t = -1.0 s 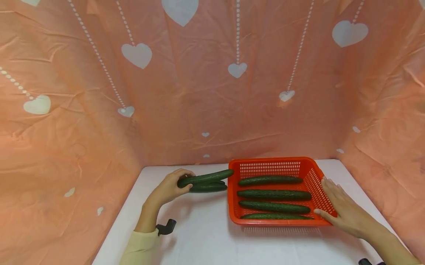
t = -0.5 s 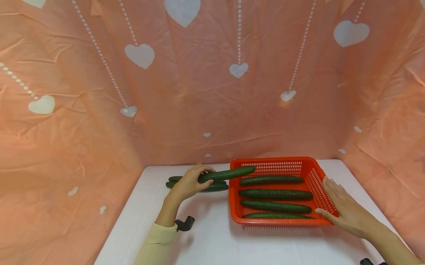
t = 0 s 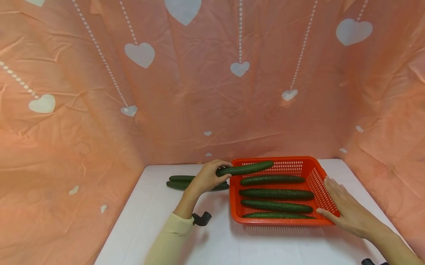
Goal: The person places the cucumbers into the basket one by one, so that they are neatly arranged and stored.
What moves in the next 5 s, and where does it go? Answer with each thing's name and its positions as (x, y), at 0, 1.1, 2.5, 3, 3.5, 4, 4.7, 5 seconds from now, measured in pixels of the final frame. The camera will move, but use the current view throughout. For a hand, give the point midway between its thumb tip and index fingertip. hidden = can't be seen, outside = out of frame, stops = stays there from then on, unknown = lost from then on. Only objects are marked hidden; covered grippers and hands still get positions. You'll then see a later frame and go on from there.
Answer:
dark green cucumber: (245, 169) (274, 169) (272, 185) stops
left hand: (229, 172) (260, 171) (262, 169) (236, 166) (209, 172) (191, 182) (183, 186) (183, 187)

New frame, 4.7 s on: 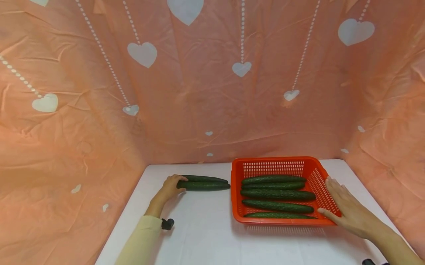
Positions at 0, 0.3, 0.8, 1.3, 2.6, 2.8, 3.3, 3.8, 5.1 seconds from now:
thick dark green cucumber: (199, 186) (200, 187) (201, 189) (201, 190) (209, 178) (217, 178) (240, 182) (268, 188) (278, 213)
left hand: (184, 186) (184, 187) (183, 191) (184, 193) (191, 183) (198, 183) (221, 186) (246, 191) (263, 202)

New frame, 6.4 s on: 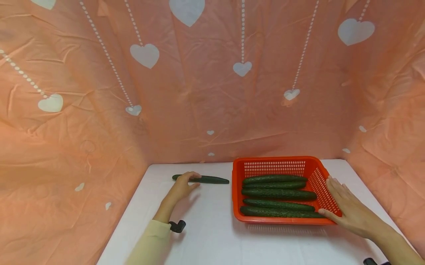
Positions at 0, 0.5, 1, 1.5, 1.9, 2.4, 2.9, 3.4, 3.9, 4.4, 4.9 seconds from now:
slim dark green cucumber: (201, 179) (201, 179) (201, 177) (203, 179) (203, 181) (203, 179) (201, 169) (212, 164) (238, 172) (257, 184) (273, 193)
left hand: (198, 182) (192, 178) (190, 178) (187, 181) (187, 184) (186, 182) (183, 175) (194, 171) (217, 175) (238, 182) (255, 189)

